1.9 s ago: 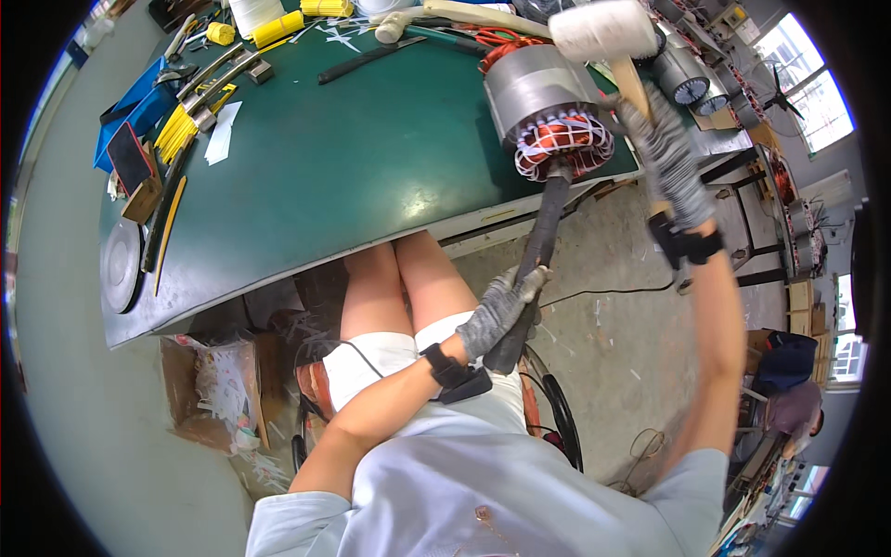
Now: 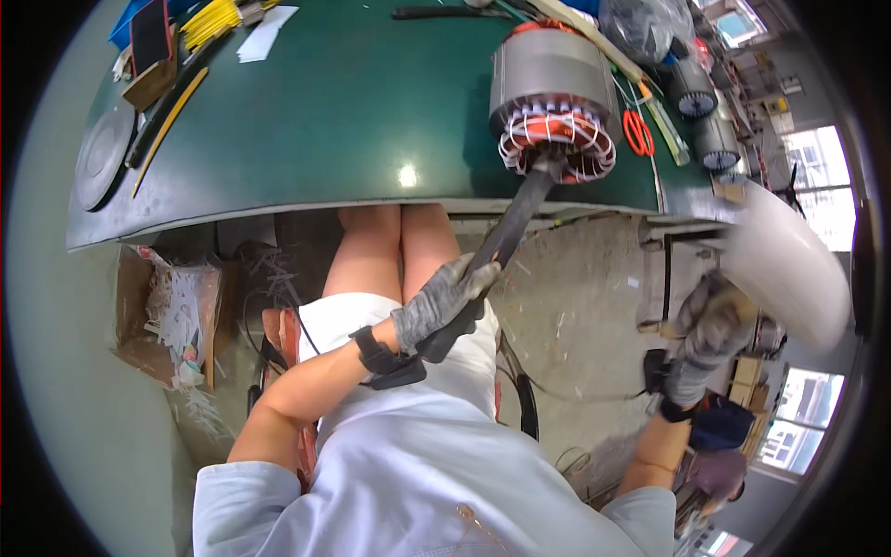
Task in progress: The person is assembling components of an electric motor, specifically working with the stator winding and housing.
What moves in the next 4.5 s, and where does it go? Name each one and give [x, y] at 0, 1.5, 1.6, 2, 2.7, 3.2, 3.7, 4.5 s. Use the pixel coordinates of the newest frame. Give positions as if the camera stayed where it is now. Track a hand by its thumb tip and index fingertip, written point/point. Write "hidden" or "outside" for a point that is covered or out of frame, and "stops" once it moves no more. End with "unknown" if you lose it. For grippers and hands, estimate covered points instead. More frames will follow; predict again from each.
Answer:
white mallet with wooden handle: [763, 278] [607, 234] [701, 287] [653, 265] [572, 185] [448, 67] [504, 41] [504, 41]
black wrapped metal bar: [494, 253] [417, 239] [404, 225] [370, 227] [304, 208] [185, 184] [173, 169] [173, 169]
green rubber table mat: [355, 118] [355, 118] [355, 118] [355, 118] [355, 118] [355, 118] [355, 118] [421, 72]
left hand: [496, 268]/[489, 285] [409, 262]/[412, 275] [402, 254]/[407, 266] [366, 258]/[376, 268] [300, 239]/[313, 258] [202, 237]/[178, 206] [358, 203]/[365, 144] [517, 108]/[508, 98]
right hand: [724, 309]/[699, 274] [607, 270]/[598, 246] [577, 282]/[568, 261] [539, 268]/[538, 238] [488, 218]/[482, 195] [474, 97]/[488, 80] [545, 239]/[547, 237] [593, 192]/[602, 186]

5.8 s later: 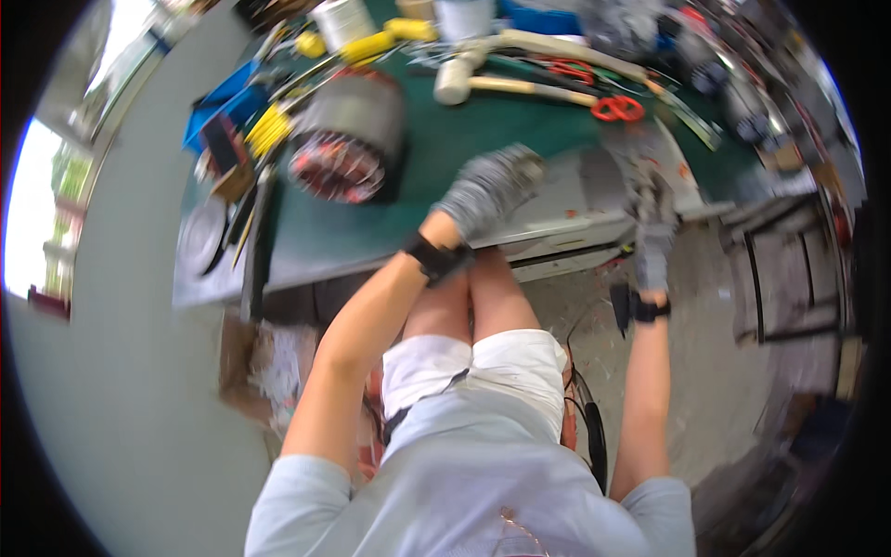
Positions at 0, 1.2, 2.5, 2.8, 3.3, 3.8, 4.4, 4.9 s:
motor stator with copper windings: [348, 136] [392, 135] [374, 89] [383, 48] [398, 138] [403, 122] [497, 121] [483, 142]
round dark gray plate: [202, 237] [202, 237] [173, 238] [355, 75] [539, 177] [514, 173] [543, 184] [495, 188]
green rubber table mat: [439, 153] [252, 73] stops
left hand: [522, 176]/[526, 162] [341, 167]/[350, 168] [155, 264]/[160, 255] [304, 119]/[316, 118] [351, 112]/[359, 139] [355, 107]/[372, 126] [554, 129]/[522, 136] [516, 186]/[502, 180]
right hand: [643, 187]/[648, 172] [467, 120]/[481, 133] [419, 76]/[435, 54] [429, 51]/[437, 72] [581, 166]/[587, 176] [536, 180]/[569, 160] [565, 166]/[565, 152] [540, 184]/[547, 184]

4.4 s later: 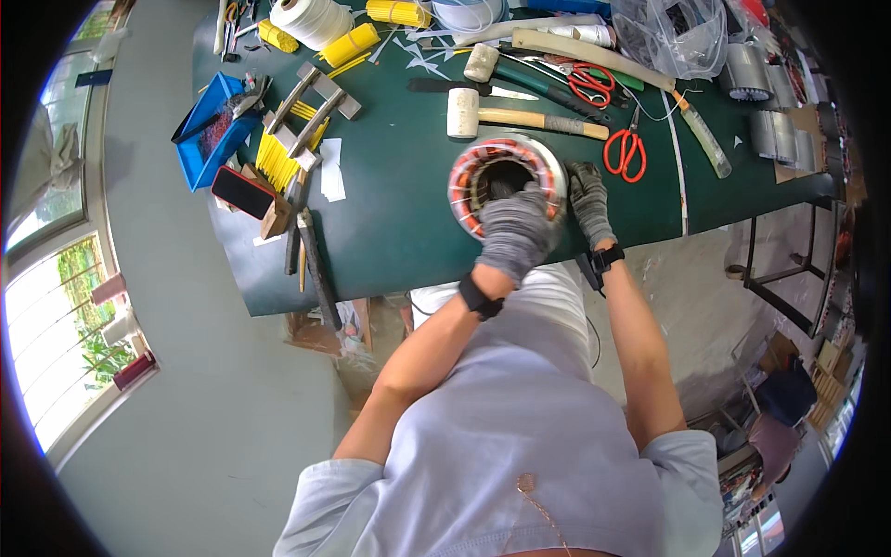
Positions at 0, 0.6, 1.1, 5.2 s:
motor stator with copper windings: [507, 188] [494, 207] [439, 211] [450, 221]
round dark gray plate: [546, 202] [505, 193] hidden [460, 201]
curved wooden stick: [596, 54] [596, 54] [582, 49] [482, 58]
left hand: [557, 207]/[529, 200] [519, 257]/[509, 242] [396, 247]/[358, 220] [489, 240]/[495, 215]
right hand: [570, 172]/[571, 156] [544, 183]/[552, 177] [613, 75]/[623, 49] [536, 127]/[522, 107]

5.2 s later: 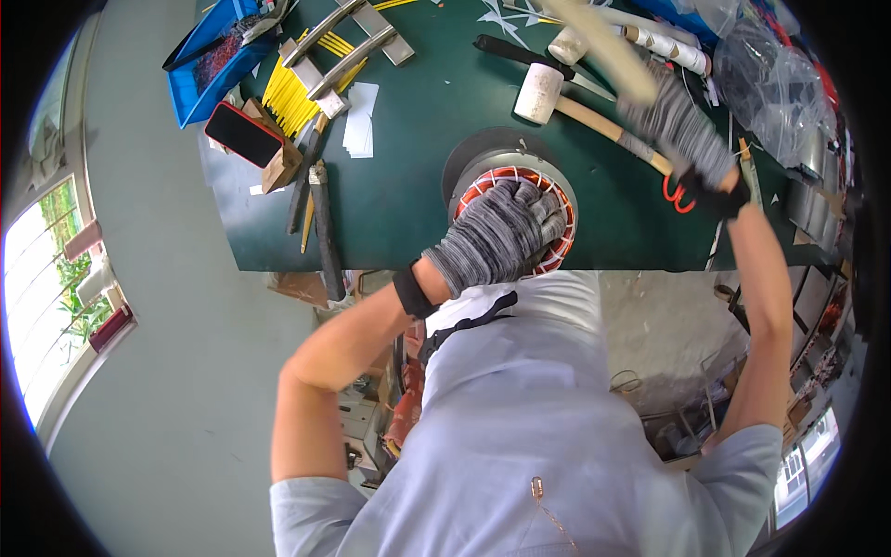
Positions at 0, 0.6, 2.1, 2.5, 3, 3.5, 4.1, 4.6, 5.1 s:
motor stator with copper windings: [515, 216] [517, 217] [517, 202] [508, 185] [525, 186] [524, 184] [520, 191] stops
curved wooden stick: [607, 49] [570, 46] [526, 88] stops
mallet with green handle: [574, 49] hidden [637, 35] [626, 246] [592, 200] [649, 283] [727, 243] [638, 210] [732, 268]
left hand: [554, 252]/[568, 227] [525, 272]/[536, 254] [544, 235]/[511, 202] [575, 214]/[543, 201] [548, 238]/[538, 205] [569, 236]/[554, 212] [585, 232]/[557, 204] [568, 240]/[551, 216] [587, 236]/[553, 208]
right hand: [635, 145]/[626, 116] [636, 110]/[627, 81] [629, 51]/[630, 2] [630, 200]/[664, 121] [612, 169]/[608, 115] [624, 234]/[628, 203] [690, 206]/[709, 161] [645, 211]/[657, 167] [668, 231]/[696, 190]

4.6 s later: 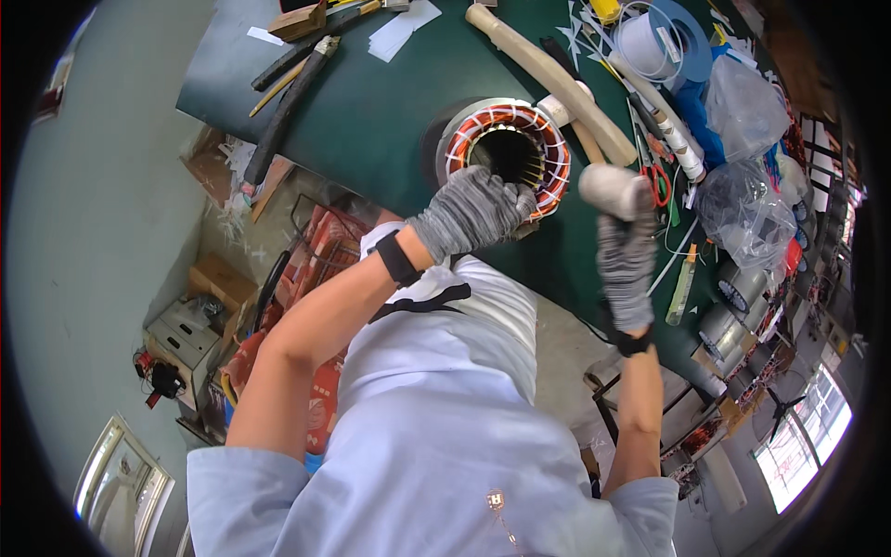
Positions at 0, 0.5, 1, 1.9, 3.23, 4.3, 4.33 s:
mallet with green handle: [620, 209] [712, 278] [629, 195] [646, 207] [581, 233] [722, 64] [723, 68]
left hand: [520, 222]/[519, 191] [540, 226]/[522, 186] [506, 225]/[510, 194] [487, 233]/[523, 215] [465, 162]/[433, 104] [470, 160]/[477, 138] [472, 158]/[480, 137]
right hand: [606, 226]/[635, 194] [629, 245]/[669, 219] [608, 217]/[631, 186] [593, 216]/[626, 173] [575, 272]/[583, 271] [687, 226]/[680, 173] [692, 220]/[686, 166]

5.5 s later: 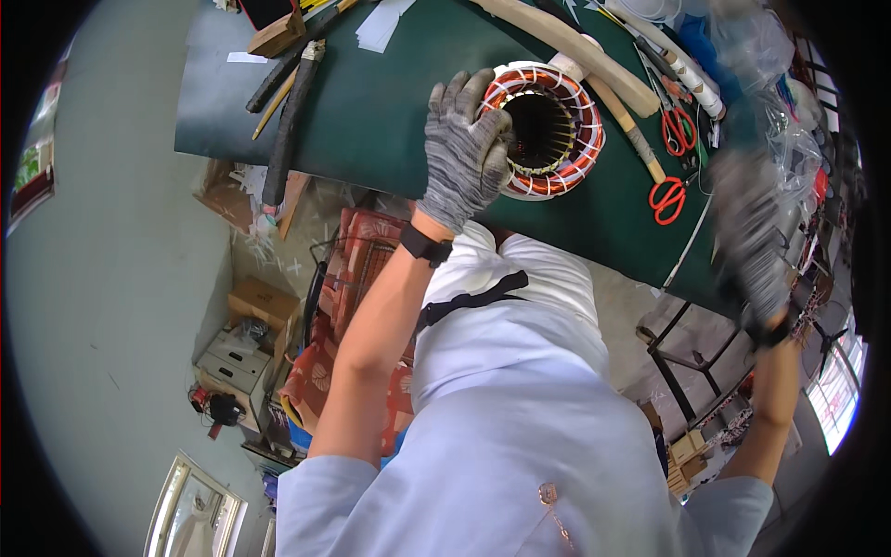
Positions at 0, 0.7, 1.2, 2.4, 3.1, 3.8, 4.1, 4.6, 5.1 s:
motor stator with copper windings: [540, 131] [546, 135] [533, 133] [512, 112] [552, 106] [510, 131] [524, 133] [509, 135] [520, 133]
mallet with green handle: [745, 91] [772, 111] [588, 177] [676, 128] stops
left hand: [498, 138]/[504, 122] [508, 138]/[500, 92] [492, 115]/[488, 72] [550, 166]/[536, 132] [491, 79]/[497, 112] [469, 206]/[469, 190] [536, 163]/[562, 148] [490, 144]/[492, 142] [418, 208]/[461, 139]
right hand: [761, 180]/[752, 125] [718, 217]/[720, 176] [622, 267]/[637, 235] [572, 161]/[563, 153] [615, 107]/[614, 111] [543, 163]/[540, 139] [553, 162]/[555, 155] [557, 156]/[559, 162] [521, 158]/[527, 113]

